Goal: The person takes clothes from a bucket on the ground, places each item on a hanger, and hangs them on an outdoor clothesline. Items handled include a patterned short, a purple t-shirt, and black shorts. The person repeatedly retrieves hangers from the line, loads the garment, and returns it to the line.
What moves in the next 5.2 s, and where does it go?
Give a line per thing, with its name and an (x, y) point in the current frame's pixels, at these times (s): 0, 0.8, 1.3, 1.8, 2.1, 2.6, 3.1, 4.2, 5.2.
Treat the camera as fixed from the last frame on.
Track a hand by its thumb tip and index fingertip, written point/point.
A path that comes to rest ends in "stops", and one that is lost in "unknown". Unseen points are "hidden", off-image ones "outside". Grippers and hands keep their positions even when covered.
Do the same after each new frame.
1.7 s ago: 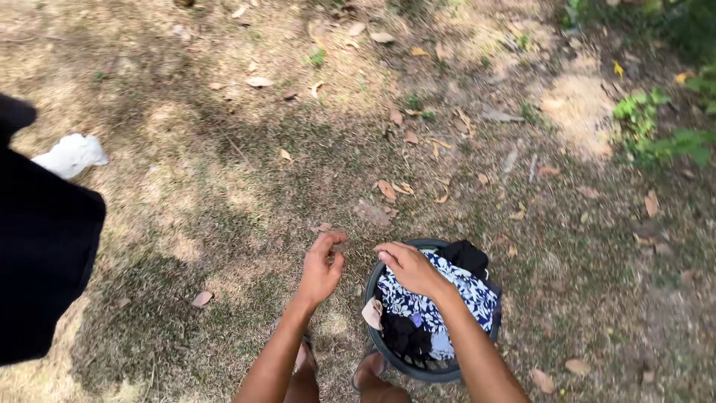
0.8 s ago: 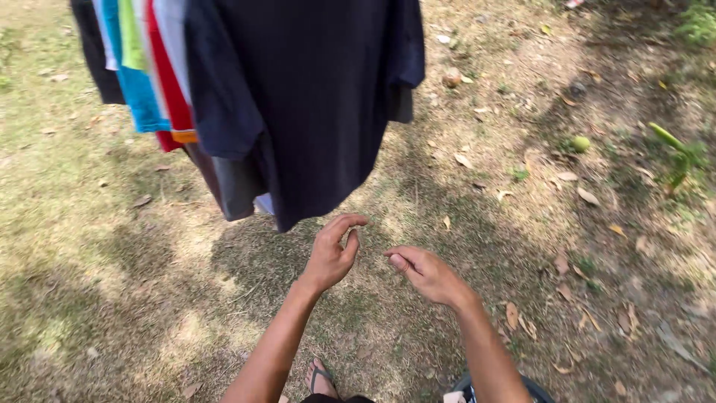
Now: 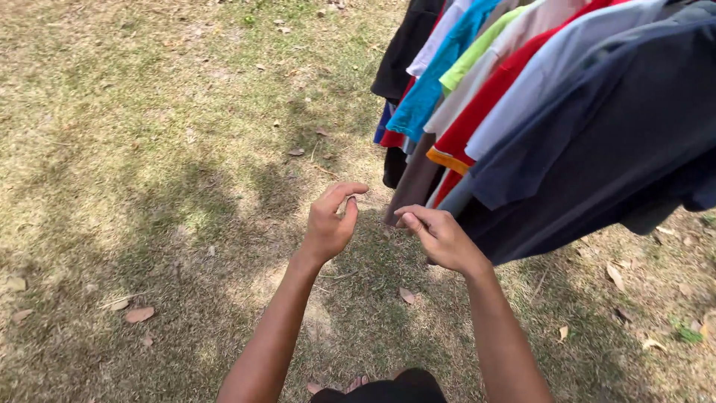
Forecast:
black plastic hanger: hidden hidden hidden hidden hidden outside outside outside (278, 145)
left hand: (352, 199)/(368, 191) (288, 129)/(300, 116) (312, 88)/(323, 79) (318, 45)/(330, 40) outside outside outside outside (261, 104)/(262, 108)
right hand: (405, 215)/(392, 216) (344, 126)/(336, 130) (340, 98)/(334, 92) (338, 84)/(357, 75) (342, 48)/(352, 40) outside outside outside (287, 174)/(297, 174)

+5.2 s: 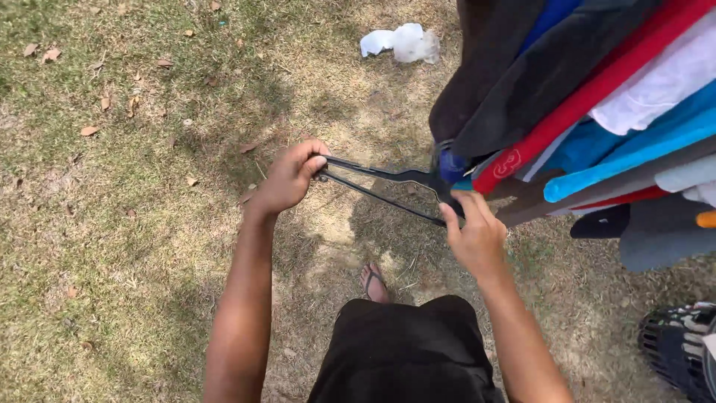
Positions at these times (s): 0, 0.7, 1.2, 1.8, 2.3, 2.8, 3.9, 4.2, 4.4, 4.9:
black plastic hanger: (397, 186) (550, 267) (700, 367) outside outside outside outside outside outside outside
navy and white floral shorts: (699, 319) (699, 319) (699, 319) (699, 319) (699, 319) (699, 319) (699, 319) (699, 319) outside outside
left hand: (325, 159)/(330, 163) (479, 245)/(482, 234) (628, 320)/(628, 311) outside outside outside outside outside outside outside
right hand: (442, 206)/(451, 196) (586, 295)/(586, 290) outside outside outside outside outside outside outside outside

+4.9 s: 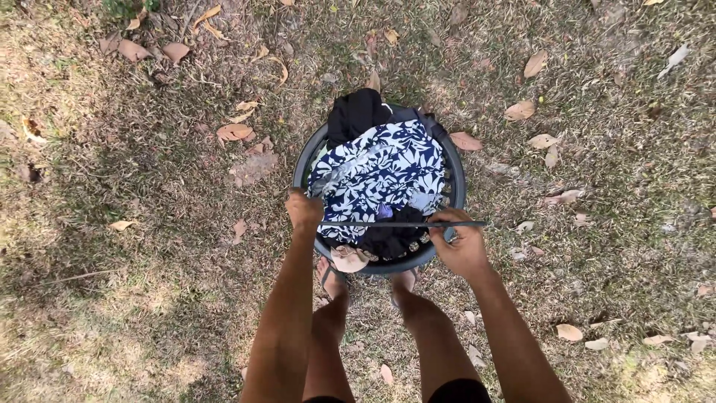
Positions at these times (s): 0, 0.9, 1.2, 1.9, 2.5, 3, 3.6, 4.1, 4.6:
black plastic hanger: (405, 224) (415, 216) (415, 218) (451, 246) (512, 308) (470, 318) outside outside outside
navy and white floral shorts: (377, 175) (374, 172) (380, 174) (393, 242) outside outside (377, 385) outside outside
left hand: (316, 202)/(309, 198) (344, 198)/(336, 180) (332, 202)/(325, 207) (355, 239)/(355, 235) outside unknown
right hand: (430, 225)/(426, 222) (435, 219)/(434, 217) (434, 220)/(434, 217) (458, 256)/(468, 248) (500, 329)/(504, 325) (474, 337)/(473, 336) outside outside outside

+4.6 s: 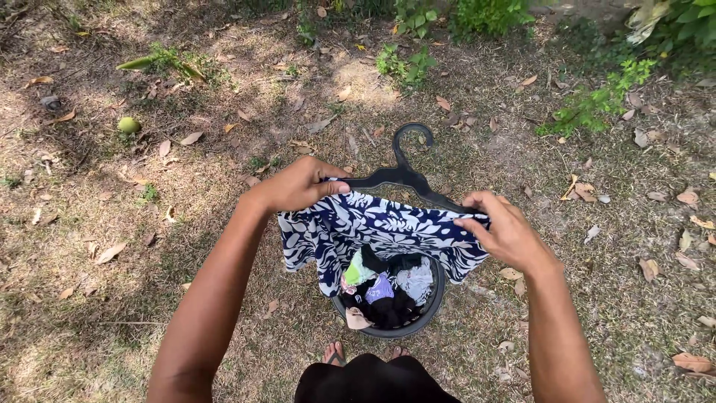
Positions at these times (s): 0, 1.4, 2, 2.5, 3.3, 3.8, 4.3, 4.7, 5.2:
black plastic hanger: (403, 178) (391, 170) (390, 173) (390, 175) (395, 166) (379, 161) (317, 191) (235, 246) (139, 336)
navy and white floral shorts: (378, 229) (371, 225) (383, 226) (376, 234) (385, 223) (378, 227) (330, 254) (266, 309) (197, 395)
left hand: (350, 190)/(358, 186) (339, 181)/(329, 178) (357, 186)/(352, 194) (356, 189)/(348, 200) (318, 194)/(319, 179) (308, 202)/(306, 192) (261, 267)/(256, 258) (183, 351)/(177, 342) outside
right hand: (464, 225)/(464, 205) (454, 203)/(452, 192) (468, 185)/(460, 197) (440, 215)/(445, 199) (458, 196)/(459, 186) (439, 176)/(443, 164) (373, 181)/(375, 171) (295, 216)/(295, 204) (211, 277)/(211, 265)

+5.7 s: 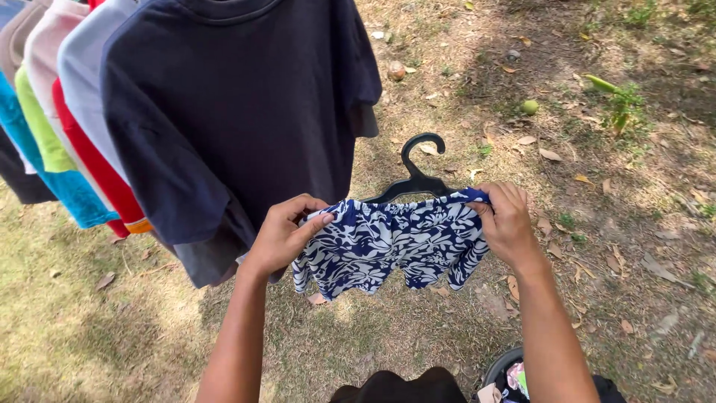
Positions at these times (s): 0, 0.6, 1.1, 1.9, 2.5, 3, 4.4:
black plastic hanger: (417, 184) (382, 137) (316, 16) outside outside outside hidden
navy and white floral shorts: (392, 243) (373, 217) (321, 131) (273, 69) (271, 69) (294, 85) (294, 85)
left hand: (331, 216)/(331, 210) (303, 196)/(306, 194) (230, 99)/(230, 98) outside outside (168, 56)/(157, 33) (441, 176)/(449, 167)
right hand: (467, 203)/(474, 197) (425, 142)/(428, 135) (365, 27)/(370, 16) outside outside outside (529, 205)/(525, 203)

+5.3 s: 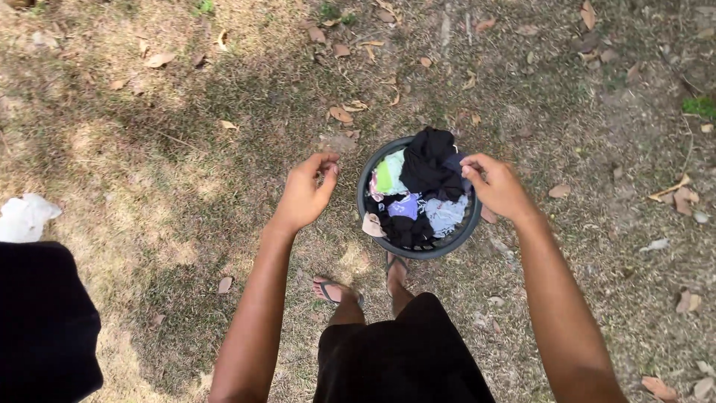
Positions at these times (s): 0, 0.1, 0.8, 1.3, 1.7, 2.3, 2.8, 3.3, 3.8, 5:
purple printed t-shirt: (404, 206) (404, 206) (404, 206) (404, 206) (408, 192) (413, 180) (423, 186) (459, 181) (495, 165) (458, 195)
left hand: (333, 170)/(338, 158) (350, 171)/(354, 160) (382, 184)/(386, 176) (381, 195)/(386, 189) (384, 195)/(388, 190) (393, 199)/(395, 197) (415, 203)/(418, 181) (455, 184)/(451, 180) (479, 135)/(482, 149) (388, 66)/(368, 82)
right hand: (468, 170)/(463, 165) (475, 176)/(471, 171) (443, 211)/(441, 208) (426, 212)/(428, 205) (416, 198)/(421, 197) (422, 187)/(422, 193) (436, 184)/(434, 191) (494, 164)/(487, 169) (486, 175)/(556, 152) (601, 187)/(632, 138)

